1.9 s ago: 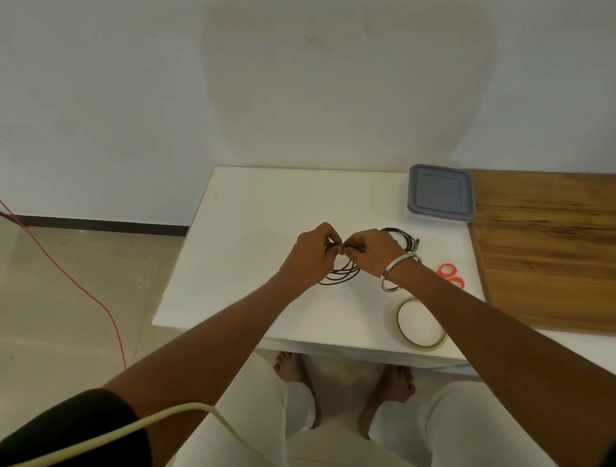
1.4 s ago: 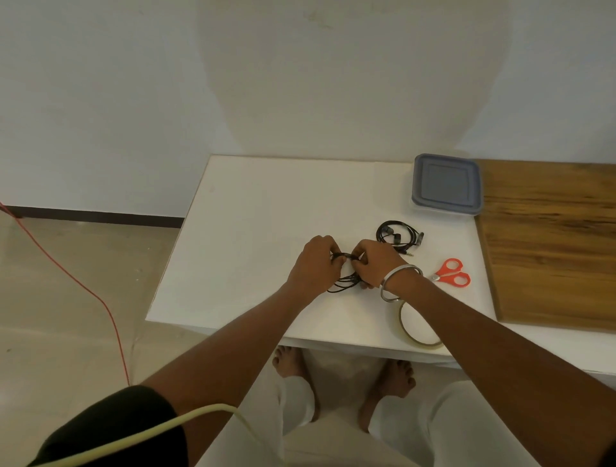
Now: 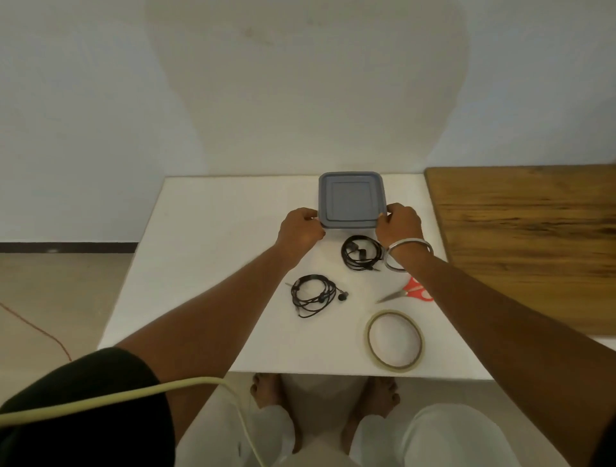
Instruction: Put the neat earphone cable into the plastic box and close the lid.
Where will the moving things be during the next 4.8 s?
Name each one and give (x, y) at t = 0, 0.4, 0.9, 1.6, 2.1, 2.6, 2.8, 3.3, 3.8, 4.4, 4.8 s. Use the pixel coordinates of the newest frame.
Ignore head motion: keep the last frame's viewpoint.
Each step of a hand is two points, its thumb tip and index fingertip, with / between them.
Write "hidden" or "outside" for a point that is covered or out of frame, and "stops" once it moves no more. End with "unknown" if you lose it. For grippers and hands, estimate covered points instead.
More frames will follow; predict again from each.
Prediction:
coiled black earphone cable: (314, 295) (314, 295) (314, 295) (314, 295) (314, 295) (314, 295) (314, 295) (312, 302) (355, 260) (404, 246) (397, 244)
coiled black earphone cable: (362, 252) (362, 252) (362, 252) (362, 252) (362, 252) (362, 252) (362, 252) (362, 252) (363, 254) (364, 256) (363, 271)
clear plastic box: (352, 212) (297, 236) (271, 260) (269, 268) (268, 255) (253, 263) (253, 263) (253, 263) (249, 258) (259, 262) (259, 262)
square blue-grey lid: (352, 199) (296, 222) (271, 246) (270, 243) (355, 189) (315, 213) stops
left hand: (316, 229)/(319, 219) (264, 256)/(267, 245) (243, 282)/(241, 270) (240, 285)/(239, 274) (234, 287)/(235, 278) (207, 291)/(213, 282) (201, 292)/(207, 281) (193, 297)/(202, 286) (253, 261)/(275, 240) (349, 250)/(341, 246) (351, 260)/(342, 258)
right hand: (385, 213)/(386, 215) (329, 235)/(335, 234) (290, 261)/(299, 244) (243, 274)/(250, 262) (392, 188)/(392, 191) (339, 238)/(336, 244) (346, 243)/(351, 237) (311, 282)/(311, 276) (358, 245)/(355, 242) (407, 230)/(407, 225) (400, 227)/(400, 223)

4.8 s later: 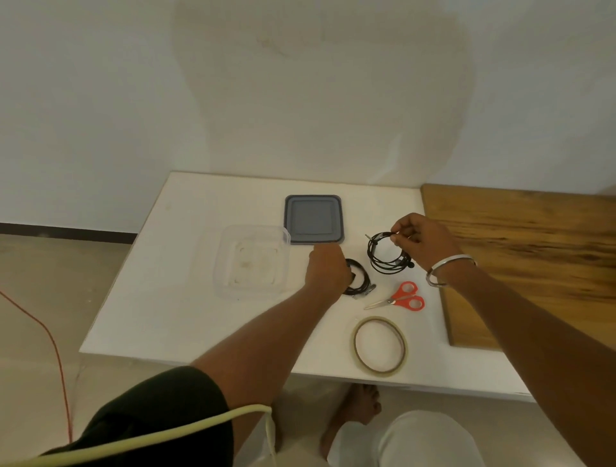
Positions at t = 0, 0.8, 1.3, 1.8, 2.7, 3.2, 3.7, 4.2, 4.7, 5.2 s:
coiled black earphone cable: (389, 253) (338, 211) (266, 208) (254, 237) (247, 261) (247, 261) (247, 261) (247, 261) (247, 261) hidden
coiled black earphone cable: (355, 277) (285, 218) (241, 254) (262, 269) (263, 271) (258, 271) (263, 274) (263, 274) (263, 274) hidden
clear plastic box: (253, 260) (253, 260) (253, 260) (253, 260) (253, 260) (253, 260) (253, 260) (253, 260) (253, 260) (265, 264)
square blue-grey lid: (314, 219) (314, 219) (314, 219) (314, 219) (314, 219) (314, 219) (314, 219) (334, 219) (312, 200) (277, 251)
left hand: (344, 265)/(335, 263) (263, 204)/(273, 204) (224, 243)/(232, 242) (236, 255)/(245, 252) (217, 244)/(223, 227) (217, 246)/(223, 227) (220, 239)/(225, 225) (192, 248)/(202, 242) (214, 246)/(222, 244) (227, 247)/(237, 251)
right hand: (393, 237)/(394, 233) (362, 194)/(354, 187) (301, 192)/(295, 185) (282, 221)/(275, 215) (298, 243)/(295, 225) (281, 229)/(286, 246) (317, 247)/(318, 236) (323, 243)/(325, 236) (343, 198)/(344, 188) (311, 242)/(310, 236)

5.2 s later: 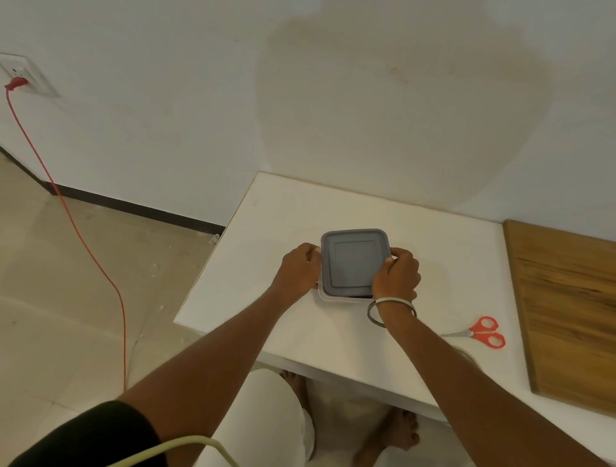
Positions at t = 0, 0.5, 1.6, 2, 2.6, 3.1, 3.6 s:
clear plastic box: (349, 273) (350, 276) (387, 264) (450, 250) (487, 250) (495, 253) (495, 253)
square blue-grey lid: (356, 263) (354, 266) (389, 253) (453, 240) (490, 241) (498, 242) (498, 242)
red-handled scissors: (478, 332) (478, 332) (478, 332) (478, 332) (478, 332) (489, 336) (502, 306)
roll of clear tape: (459, 372) (459, 372) (459, 372) (459, 372) (459, 372) (458, 376) (459, 341)
left hand: (314, 251)/(321, 256) (329, 258)/(319, 247) (363, 270)/(347, 238) (362, 262)/(358, 237) (403, 273)/(397, 246) (455, 365)/(456, 345) (442, 322)/(442, 312)
right hand: (396, 260)/(393, 254) (387, 267)/(393, 257) (419, 266)/(422, 255) (485, 256)/(490, 250) (531, 256)/(542, 256) (469, 338)/(466, 324) (485, 306)/(489, 296)

